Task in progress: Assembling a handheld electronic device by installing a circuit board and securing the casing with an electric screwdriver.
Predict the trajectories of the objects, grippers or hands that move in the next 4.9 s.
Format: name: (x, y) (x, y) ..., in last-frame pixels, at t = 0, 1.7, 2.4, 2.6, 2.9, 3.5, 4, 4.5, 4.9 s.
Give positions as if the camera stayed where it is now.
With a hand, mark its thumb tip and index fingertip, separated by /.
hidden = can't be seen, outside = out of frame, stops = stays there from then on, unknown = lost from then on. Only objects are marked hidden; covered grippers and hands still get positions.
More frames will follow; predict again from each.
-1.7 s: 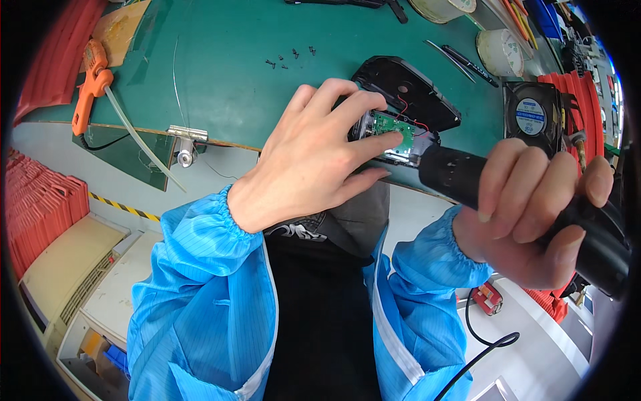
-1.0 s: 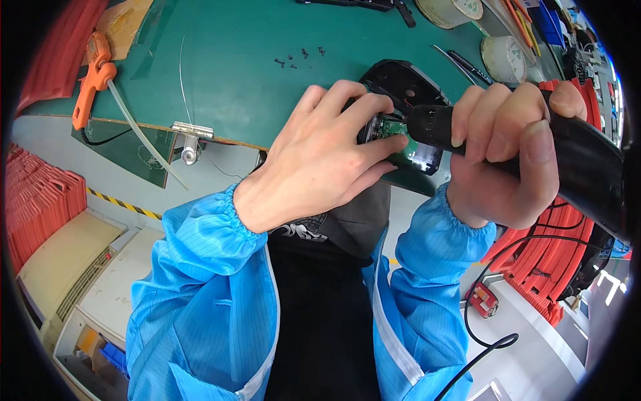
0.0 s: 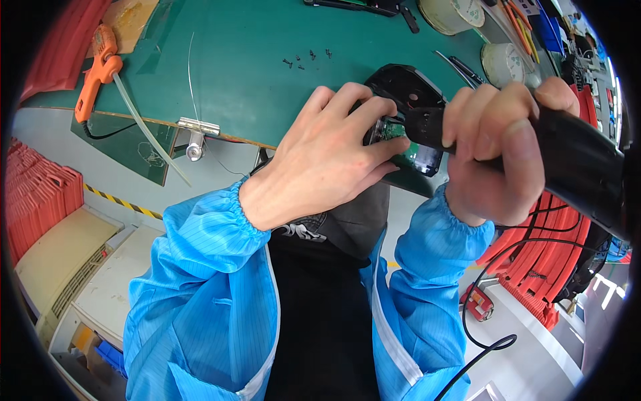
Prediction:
black electric screwdriver: (526, 148) (534, 208) (530, 218) (533, 218) (541, 184) (539, 169) (545, 163) (462, 13) (532, 169)
device housing with green circuit board: (401, 143) (398, 141) (400, 141) (401, 142) (402, 143) (402, 144) (406, 146) (375, 132) (403, 147)
small black screw: (301, 67) (396, 147) hidden hidden hidden hidden hidden hidden hidden
left hand: (377, 168)/(396, 147) (383, 172)/(399, 148) (376, 165)/(401, 144) (376, 167)/(400, 145) (375, 167)/(399, 144) (375, 168)/(399, 143) (379, 170)/(403, 145) (358, 166)/(368, 150) (380, 172)/(399, 149)
right hand: (537, 136)/(550, 67) (583, 266)/(601, 204) (554, 255)/(578, 200) (559, 254)/(582, 202) (564, 188)/(579, 142) (544, 144)/(553, 113) (594, 175)/(605, 124) outside (602, 219)/(614, 154)

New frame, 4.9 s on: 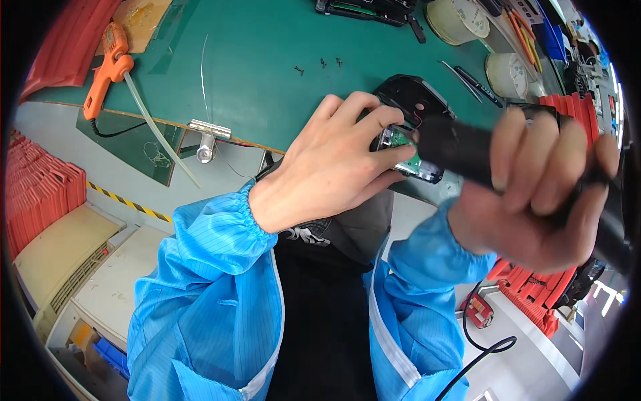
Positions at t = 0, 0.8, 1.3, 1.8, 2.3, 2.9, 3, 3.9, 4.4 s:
black electric screwdriver: (526, 172) (525, 216) (529, 227) (530, 218) (529, 222) (543, 224) (564, 210) (534, 39) (534, 39)
black device back cover: (416, 98) (416, 98) (416, 98) (416, 98) (416, 98) (416, 98) (416, 98) (424, 114) (420, 125)
left hand: (383, 177)/(402, 155) (376, 169)/(404, 150) (373, 174)/(403, 151) (373, 173)/(400, 149) (374, 172)/(400, 149) (376, 173)/(401, 149) (376, 173)/(402, 150) (379, 173)/(401, 148) (390, 171)/(417, 135)
right hand: (597, 218)/(607, 156) (549, 242)/(572, 194) (545, 257)/(574, 206) (539, 223)/(559, 180) (531, 217)/(550, 183) (564, 237)/(586, 192) (598, 216)/(608, 177) (443, 138)/(445, 134) (443, 150)/(440, 143)

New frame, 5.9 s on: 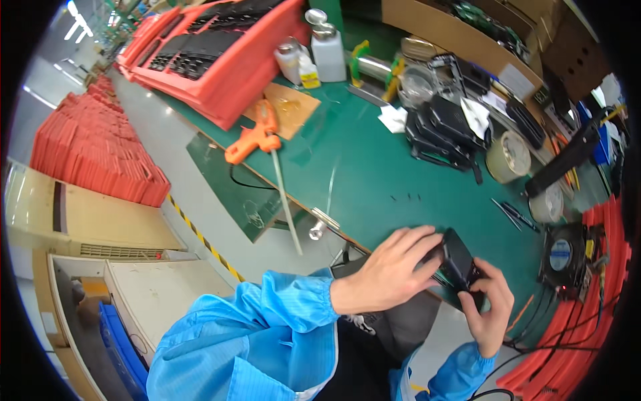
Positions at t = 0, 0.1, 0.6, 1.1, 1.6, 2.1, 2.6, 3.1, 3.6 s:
device housing with green circuit board: (448, 276) (446, 275) (451, 273) (456, 270) (461, 282) (451, 252) (450, 251) (448, 251) (429, 237)
black device back cover: (459, 264) (456, 265) (459, 266) (463, 273) (465, 281) (454, 247) (452, 246) (450, 246) (433, 231)
left hand: (430, 284)/(438, 259) (426, 279)/(431, 254) (429, 278)/(434, 253) (431, 285)/(447, 253) (457, 308)/(469, 267) (460, 253)/(470, 237) (458, 262)/(469, 247) (459, 260)/(469, 244) (446, 253)/(455, 231)
right hand: (464, 298)/(477, 291) (460, 299)/(474, 292) (467, 293)/(475, 289) (458, 297)/(471, 291) (440, 309)/(462, 293) (441, 299)/(446, 297) (465, 274)/(459, 270) (461, 303)/(458, 297) (435, 312)/(453, 290)

